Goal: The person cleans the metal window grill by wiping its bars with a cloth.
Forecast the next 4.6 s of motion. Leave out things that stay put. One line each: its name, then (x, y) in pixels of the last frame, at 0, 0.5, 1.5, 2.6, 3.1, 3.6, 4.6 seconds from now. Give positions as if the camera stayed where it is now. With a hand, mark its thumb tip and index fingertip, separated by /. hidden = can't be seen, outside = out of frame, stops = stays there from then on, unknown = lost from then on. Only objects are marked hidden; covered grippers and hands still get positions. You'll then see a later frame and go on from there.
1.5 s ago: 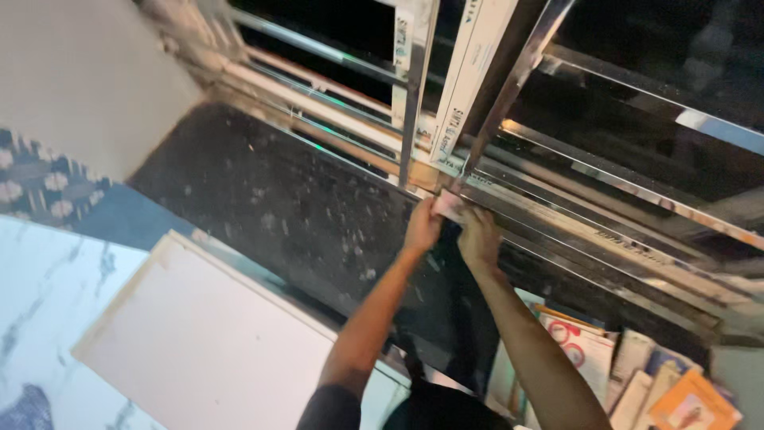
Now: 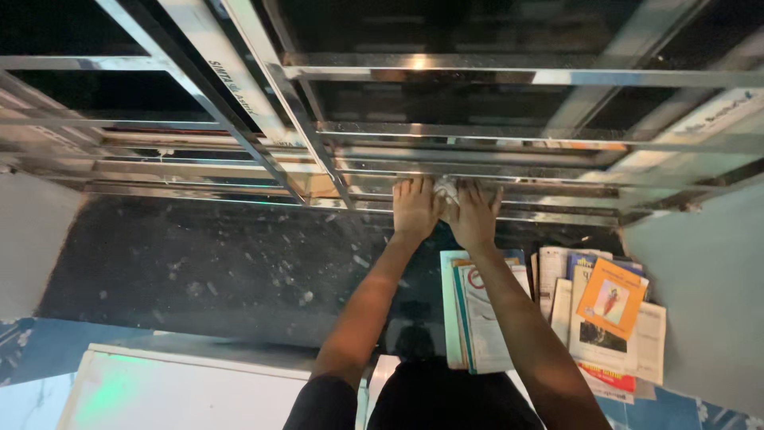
pale pink cloth: (446, 191) (474, 198) (525, 178) (634, 199) (563, 208) (536, 218) (403, 219)
left hand: (444, 200)/(431, 181) (471, 205)/(458, 181) (520, 191)/(511, 176) (608, 213)/(629, 196) (556, 215)/(551, 197) (530, 210)/(528, 199) (387, 229)/(381, 220)
right hand: (453, 202)/(460, 182) (485, 198)/(484, 188) (526, 177)/(533, 178) (635, 218)/(645, 206) (557, 223)/(570, 198) (529, 223)/(542, 202) (406, 234)/(407, 205)

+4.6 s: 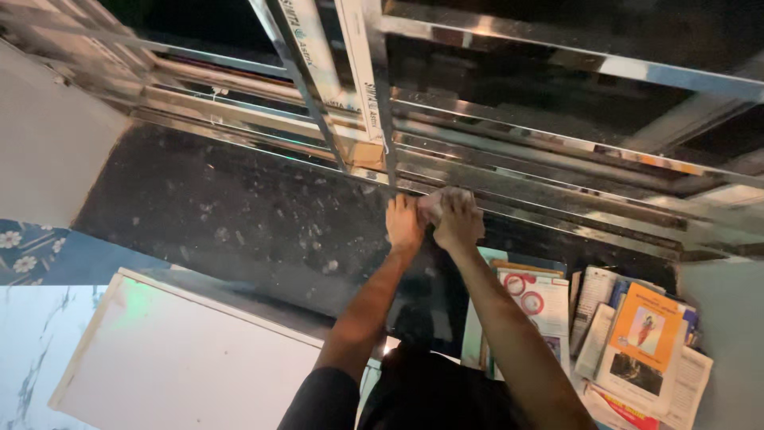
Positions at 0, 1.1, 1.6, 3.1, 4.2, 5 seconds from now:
pale pink cloth: (439, 204) (437, 194) (443, 194) (494, 185) (588, 208) (619, 214)
left hand: (421, 211)/(416, 201) (429, 196)/(428, 177) (426, 201)/(433, 185) (483, 191)/(481, 170) (554, 213)/(571, 189) (605, 220)/(608, 200)
right hand: (438, 220)/(446, 189) (445, 216)/(453, 187) (447, 218)/(456, 186) (507, 195)/(515, 168) (594, 235)/(609, 212) (635, 238)/(632, 219)

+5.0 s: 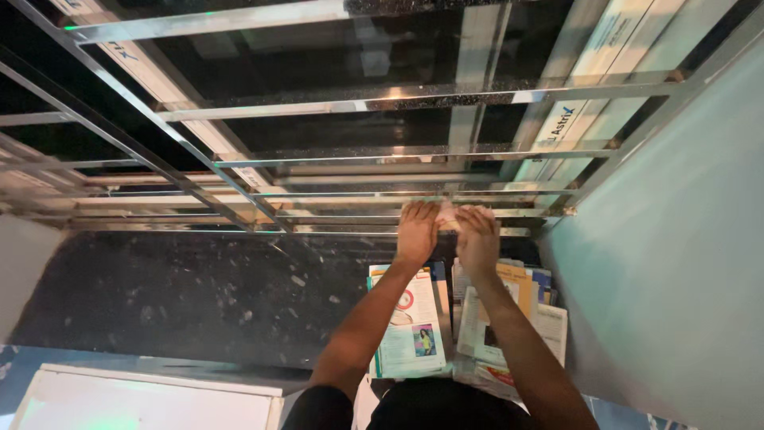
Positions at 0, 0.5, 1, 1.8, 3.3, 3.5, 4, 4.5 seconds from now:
pale pink cloth: (448, 216) (471, 218) (489, 216) (513, 210) (544, 189) (501, 182) (443, 189) (410, 192)
left hand: (439, 224)/(436, 208) (460, 233)/(460, 210) (479, 233)/(478, 213) (497, 231)/(502, 209) (536, 208)/(553, 178) (480, 208)/(491, 184) (422, 211)/(432, 179) (391, 211)/(400, 186)
right hand: (465, 232)/(458, 217) (486, 238)/(479, 219) (501, 240)/(500, 217) (518, 243)/(525, 212) (539, 215)/(555, 192) (509, 207)/(519, 177) (446, 209)/(462, 179) (409, 210)/(423, 177)

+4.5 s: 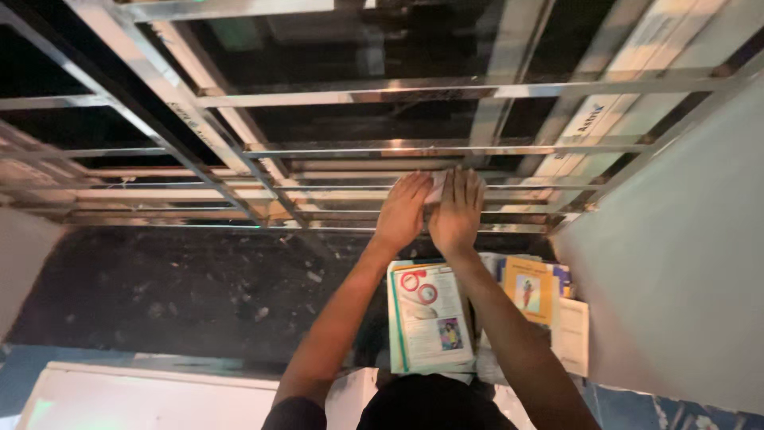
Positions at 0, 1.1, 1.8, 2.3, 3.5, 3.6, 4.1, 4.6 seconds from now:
pale pink cloth: (438, 186) (387, 197) (368, 188) (357, 187) (311, 195) (332, 196) (370, 188) (373, 188)
left hand: (418, 206)/(428, 180) (359, 223)/(358, 205) (342, 195)/(326, 189) (347, 208)/(346, 189) (291, 216)/(284, 190) (310, 221)/(309, 191) (359, 207)/(355, 183) (368, 203)/(362, 179)
right hand: (436, 205)/(453, 172) (381, 209)/(389, 177) (378, 201)/(380, 172) (359, 203)/(363, 172) (304, 206)/(290, 187) (334, 208)/(324, 186) (383, 205)/(378, 177) (386, 204)/(382, 178)

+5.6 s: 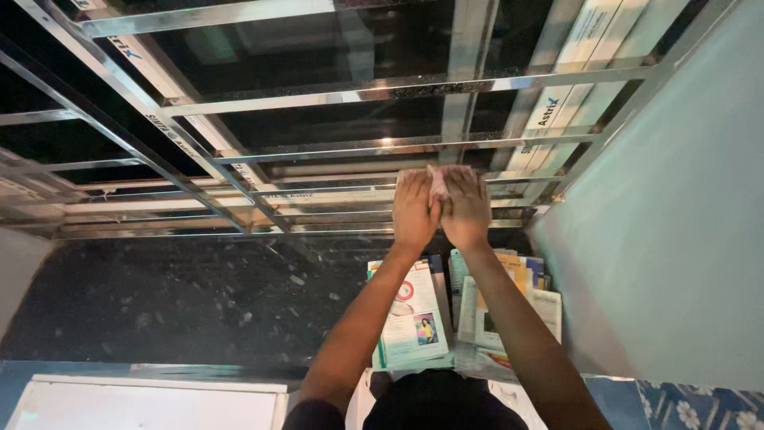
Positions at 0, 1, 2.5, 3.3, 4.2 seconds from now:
pale pink cloth: (438, 183) (490, 171) (535, 172) (561, 181) (527, 158)
left hand: (438, 196)/(430, 175) (485, 197)/(484, 171) (525, 195)/(529, 171) (546, 189)/(555, 165) (507, 168)/(507, 146)
right hand: (448, 197)/(449, 174) (500, 197)/(500, 168) (535, 196)/(543, 168) (561, 191)/(572, 173) (528, 161)/(536, 148)

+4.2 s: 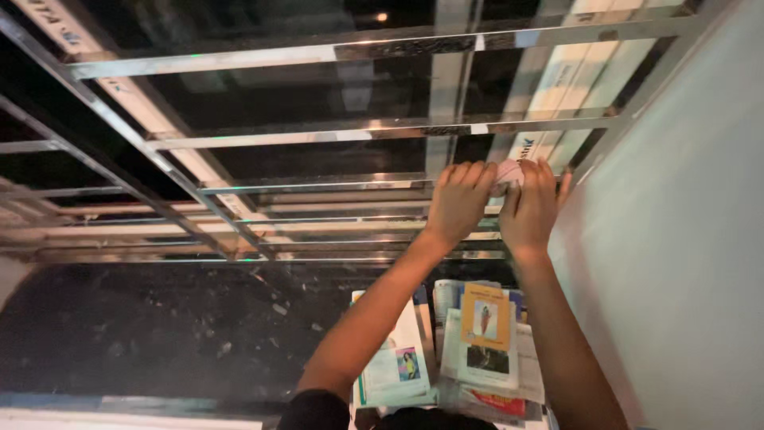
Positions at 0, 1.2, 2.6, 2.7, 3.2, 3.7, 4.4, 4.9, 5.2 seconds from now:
pale pink cloth: (509, 174) (412, 155) (196, 137) (212, 156) (261, 186) (283, 209) (265, 250) (277, 251) (313, 245)
left hand: (489, 183)/(488, 162) (394, 166)/(391, 151) (196, 163)/(183, 125) (194, 185)/(207, 150) (235, 196)/(252, 188) (258, 209)/(267, 204) (259, 248)/(256, 238) (267, 252)/(263, 253) (306, 259)/(300, 245)
right hand: (509, 177)/(518, 164) (424, 157)/(431, 145) (178, 155)/(156, 137) (203, 175)/(187, 159) (251, 223)/(238, 211) (260, 236)/(253, 228) (264, 263)/(261, 254) (271, 262)/(267, 250) (324, 250)/(317, 237)

